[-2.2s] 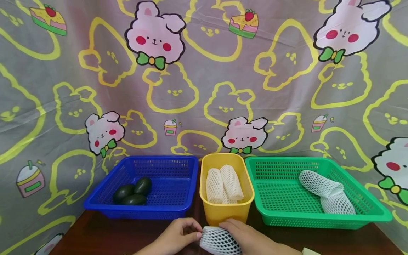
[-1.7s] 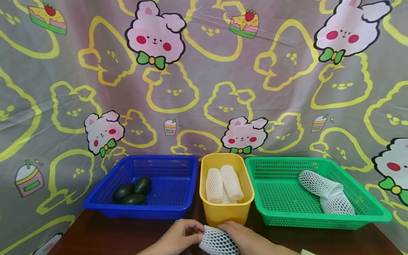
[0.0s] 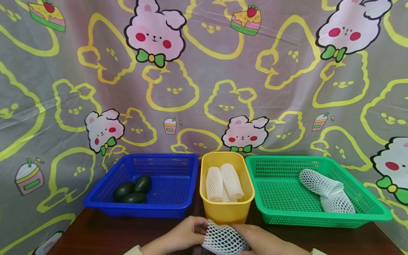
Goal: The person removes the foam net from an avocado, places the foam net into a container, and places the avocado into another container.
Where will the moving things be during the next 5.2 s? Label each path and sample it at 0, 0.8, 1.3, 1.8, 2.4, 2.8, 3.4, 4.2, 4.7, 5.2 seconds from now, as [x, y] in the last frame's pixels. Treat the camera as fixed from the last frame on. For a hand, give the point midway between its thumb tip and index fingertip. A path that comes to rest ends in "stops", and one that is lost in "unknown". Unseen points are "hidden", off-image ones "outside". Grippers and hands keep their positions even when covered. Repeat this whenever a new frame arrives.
dark green avocado: [224, 241] [223, 241] [221, 241] [214, 236] [209, 236] [207, 236] [204, 234] [201, 233] stops
white foam net sleeve: [224, 239] [225, 240] [226, 240] [226, 237] [229, 236] [230, 236] [235, 235] [244, 225] [238, 209] [235, 182]
left hand: [212, 238] [216, 243] [212, 243] [212, 239] [210, 236] [208, 236] [203, 235] [199, 233] [198, 233] unknown
right hand: [227, 244] [228, 246] [233, 247] [238, 244] [242, 240] [244, 240] [248, 238] [257, 231] [252, 215] [247, 190]

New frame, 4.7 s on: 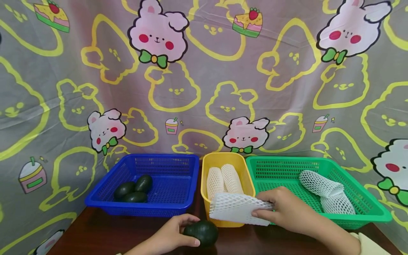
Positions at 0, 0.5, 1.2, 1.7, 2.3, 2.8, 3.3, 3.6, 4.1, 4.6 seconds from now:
dark green avocado: [201, 233] [200, 233] [199, 234] [198, 234] [199, 234] [199, 233] [197, 233] [196, 231] [191, 226] [177, 204]
white foam net sleeve: [239, 209] [235, 182] [224, 184] [220, 193] [219, 197] [222, 200] [222, 200] [223, 201] stops
right hand: [253, 215] [248, 190] [238, 188] [232, 195] stops

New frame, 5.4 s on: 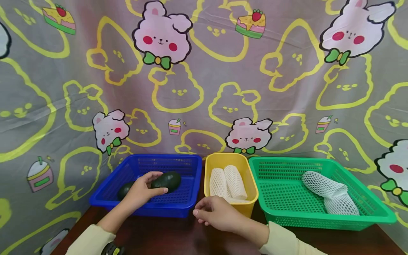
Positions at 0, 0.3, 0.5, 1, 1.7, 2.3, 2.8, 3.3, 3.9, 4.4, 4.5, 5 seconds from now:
left hand: [165, 181] [163, 179] [163, 179] [164, 181] [164, 185] [162, 186] [161, 186] [163, 183] [162, 178] [167, 177] [168, 177] [180, 179]
right hand: [193, 214] [190, 218] [189, 215] [188, 209] [188, 209] [188, 209] [188, 209] [188, 209] [188, 214] [193, 215] [196, 213] [214, 204]

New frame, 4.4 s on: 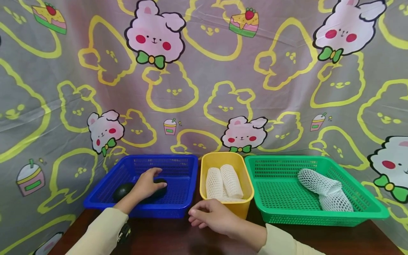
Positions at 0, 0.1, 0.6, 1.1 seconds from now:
left hand: [163, 177] [164, 177] [176, 179] [198, 193]
right hand: [189, 215] [191, 213] [209, 203] [234, 191]

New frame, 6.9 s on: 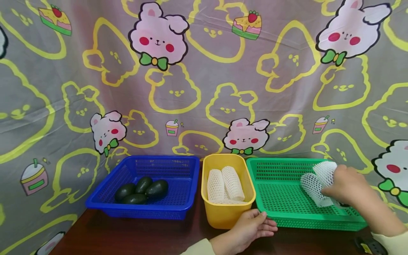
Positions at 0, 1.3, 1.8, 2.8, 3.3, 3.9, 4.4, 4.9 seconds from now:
white foam net sleeve: hidden [273, 190] [259, 207] [230, 236] [223, 242] [221, 244] [220, 244] [223, 243]
dark green avocado: hidden [277, 195] [262, 211] [234, 239] [228, 244] stops
left hand: [266, 217] [258, 220] [245, 234] [211, 238] [204, 239] [203, 242] [205, 239] [209, 239]

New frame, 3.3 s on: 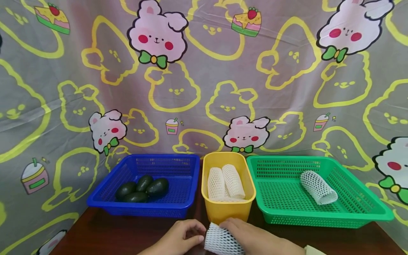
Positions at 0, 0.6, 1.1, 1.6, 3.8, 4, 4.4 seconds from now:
dark green avocado: [228, 242] [225, 243] [225, 244] [227, 242] [223, 242] [222, 241] [217, 239]
left hand: [205, 237] [203, 240] [205, 237] [209, 237] [221, 247] unknown
right hand: [223, 247] [220, 247] [220, 244] [226, 243] [242, 252] [243, 251] [246, 248]

